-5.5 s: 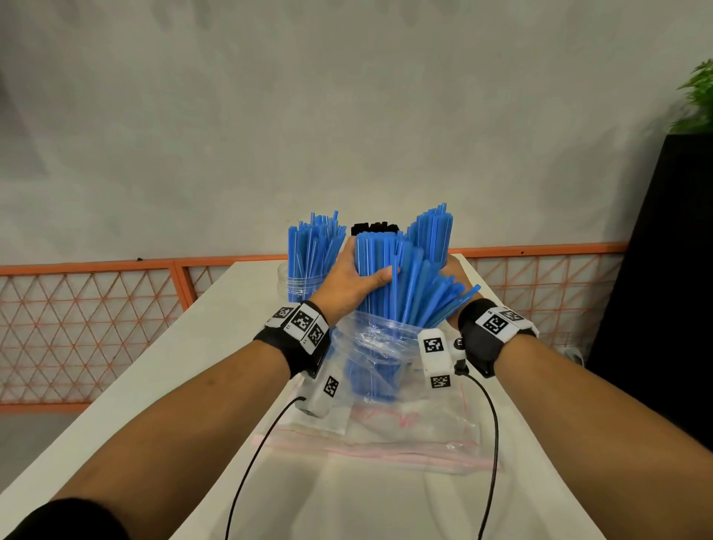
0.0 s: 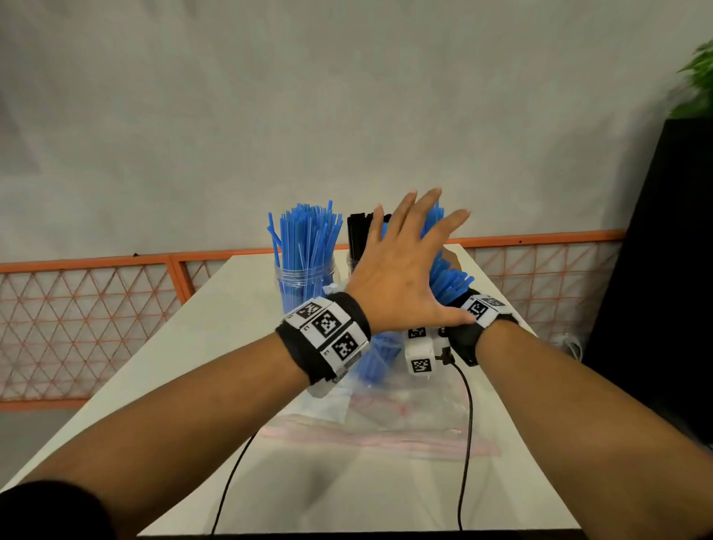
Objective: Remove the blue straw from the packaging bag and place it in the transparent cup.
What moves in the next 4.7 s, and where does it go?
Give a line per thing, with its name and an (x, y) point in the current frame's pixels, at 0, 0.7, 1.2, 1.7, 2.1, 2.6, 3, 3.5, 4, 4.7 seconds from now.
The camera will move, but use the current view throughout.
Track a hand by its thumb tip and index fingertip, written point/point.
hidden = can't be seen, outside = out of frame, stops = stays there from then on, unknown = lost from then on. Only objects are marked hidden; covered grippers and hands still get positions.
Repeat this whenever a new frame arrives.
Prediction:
handful of blue straws: hidden hidden hidden hidden hidden hidden (365, 301) (356, 289) (316, 227) (286, 278)
left hand: (469, 317)/(463, 214) (418, 258)/(378, 176) (416, 268)/(386, 231) (407, 271)/(383, 237) (406, 258)/(385, 230) (384, 264)/(370, 230) (377, 256)/(375, 243) (360, 237)/(358, 241) (302, 155)/(304, 160) (293, 219)/(293, 225)

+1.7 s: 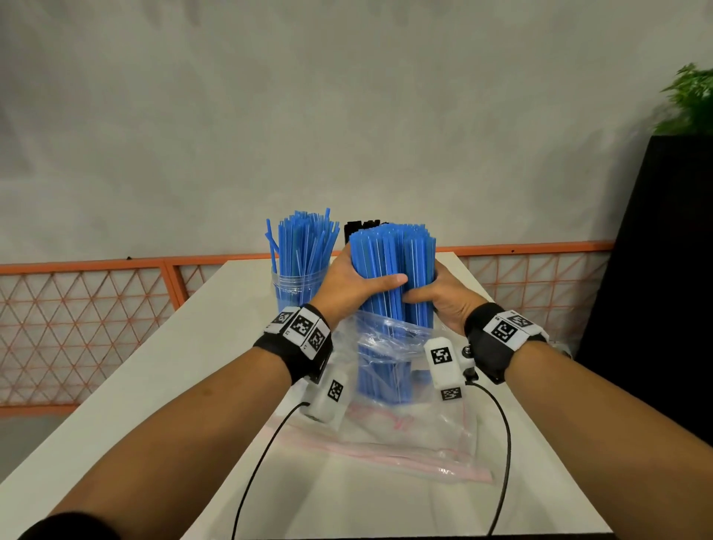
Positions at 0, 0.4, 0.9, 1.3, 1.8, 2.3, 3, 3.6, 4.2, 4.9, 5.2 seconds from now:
handful of blue straws: hidden hidden hidden (361, 308) (352, 295) (314, 234) (284, 284) (291, 311) (230, 178) hidden hidden
left hand: (402, 278)/(379, 244) (402, 265)/(382, 238) (380, 271)/(367, 237) (374, 264)/(372, 251) (357, 245)/(356, 249) (303, 164)/(305, 170) (292, 226)/(292, 232) (313, 280)/(302, 298) (259, 149)/(250, 178) (308, 185)/(284, 157) (311, 188)/(312, 191)
right hand: (398, 299)/(393, 263) (379, 286)/(385, 243) (406, 280)/(400, 255) (391, 259)/(392, 249) (393, 260)/(394, 250) (393, 256)/(395, 251) (398, 254)/(398, 253) (395, 249)/(396, 250) (393, 250)/(393, 253) stops

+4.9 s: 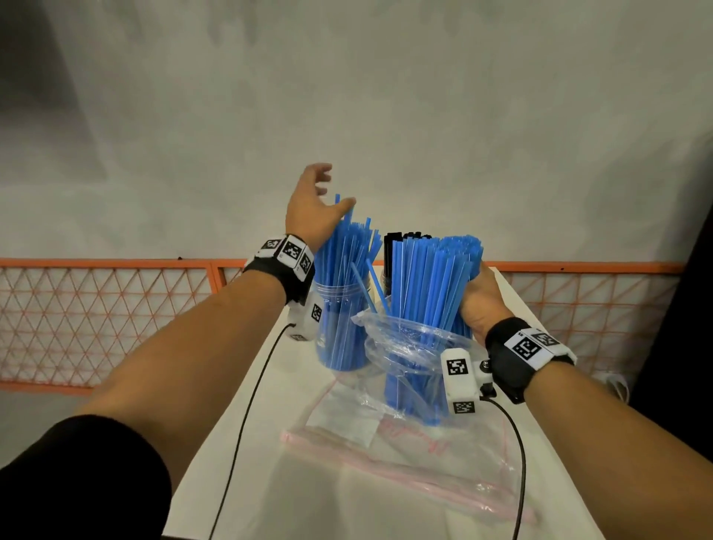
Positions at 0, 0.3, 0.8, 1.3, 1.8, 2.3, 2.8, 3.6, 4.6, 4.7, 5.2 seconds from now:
large bundle of blue straws: (428, 321) (428, 322) (433, 322) (435, 322) stops
handful of blue straws: hidden hidden hidden hidden (392, 310) (375, 263) (358, 224) (328, 309) (331, 320) (311, 291) (314, 238)
left hand: (351, 196)/(329, 168) (354, 199)/(354, 201) (410, 299)/(377, 300) (425, 291)/(411, 274) (409, 284)/(406, 272) (386, 218)/(386, 225) (367, 183)/(367, 189) (338, 261)/(342, 271) (342, 279)/(342, 300) (326, 247)/(321, 278) (326, 193)/(323, 219)

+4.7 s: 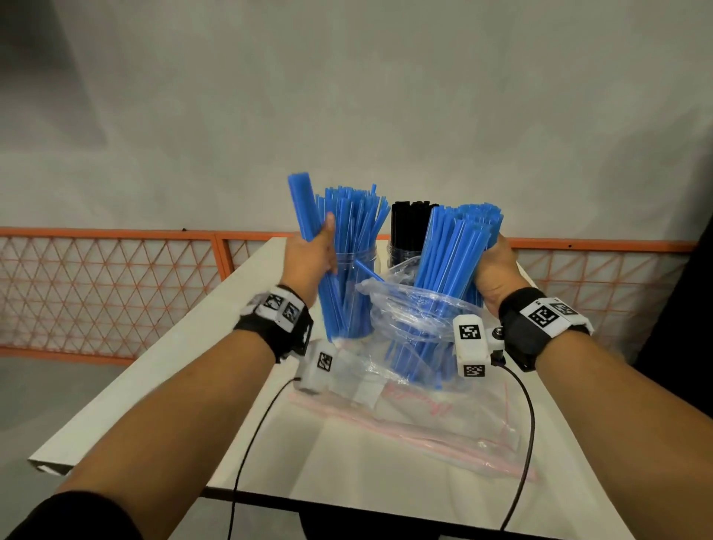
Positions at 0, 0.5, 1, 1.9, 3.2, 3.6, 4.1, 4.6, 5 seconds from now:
handful of blue straws: (317, 256) (321, 203) hidden hidden hidden hidden hidden hidden hidden
handful of blue straws: hidden hidden hidden hidden hidden (407, 284) (407, 283) (390, 226) (351, 188)
left hand: (334, 212)/(328, 243) (334, 156)/(331, 183) (346, 169)/(357, 161) (423, 248)/(412, 260) (437, 250)/(429, 240) (432, 257)/(429, 248) (431, 249)/(428, 251) (401, 162)/(403, 170) (358, 128)/(358, 134)
right hand: (451, 237)/(450, 237) (453, 239)/(452, 241) (455, 243)/(455, 246) (453, 235)/(449, 233) (457, 236)/(449, 236) (458, 239)/(454, 246) (458, 240)/(455, 250) (467, 247)/(459, 248) (467, 250)/(463, 247)

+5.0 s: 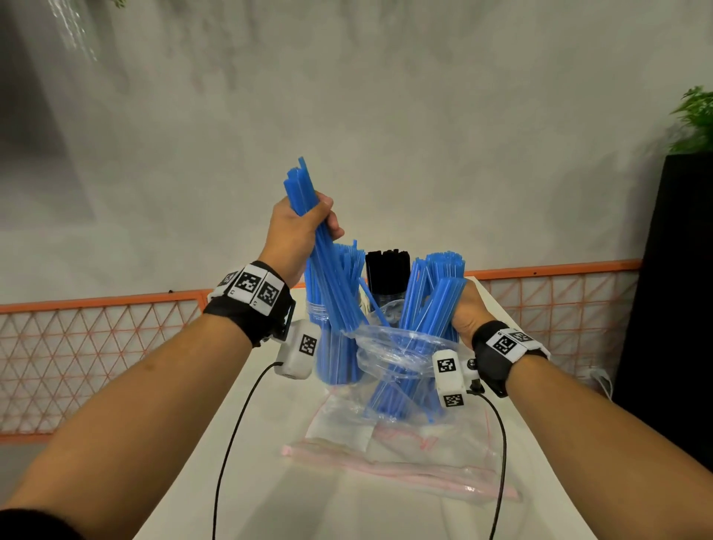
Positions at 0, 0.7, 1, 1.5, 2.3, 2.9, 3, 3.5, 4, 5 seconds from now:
handful of blue straws: (324, 249) (331, 340) (336, 340) (320, 311) (318, 261) hidden hidden hidden hidden hidden
left hand: (326, 201)/(326, 206) (344, 299)/(343, 307) (357, 307)/(352, 317) (339, 290)/(338, 298) (329, 243)/(329, 246) (334, 231)/(334, 220) (336, 223)/(332, 196) (364, 242)/(360, 236) (371, 302)/(357, 317) (422, 295)/(422, 282)
right hand: (432, 290)/(428, 288) (432, 289)/(431, 290) (430, 291)/(431, 292) (429, 295)/(429, 295) (427, 295)/(429, 296) (428, 297)/(432, 298) (429, 297)/(432, 299) (430, 296)/(431, 298) (427, 295)/(429, 296) (419, 297)/(423, 285)

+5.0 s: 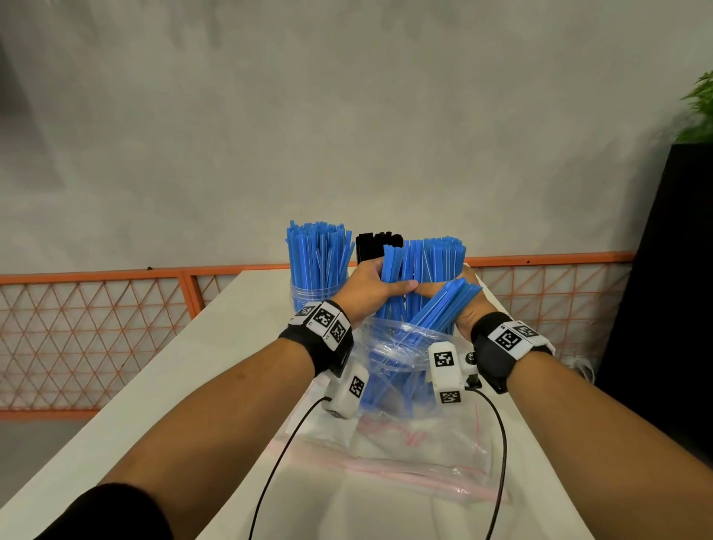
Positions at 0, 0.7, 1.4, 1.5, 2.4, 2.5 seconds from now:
handful of blue straws: hidden (376, 306) (317, 209) (301, 203) (307, 321) (306, 322)
left hand: (416, 284)/(416, 270) (402, 274)/(396, 271) (332, 158)/(327, 177) (318, 152)/(313, 174) (329, 286)/(321, 302) (327, 286)/(321, 303)

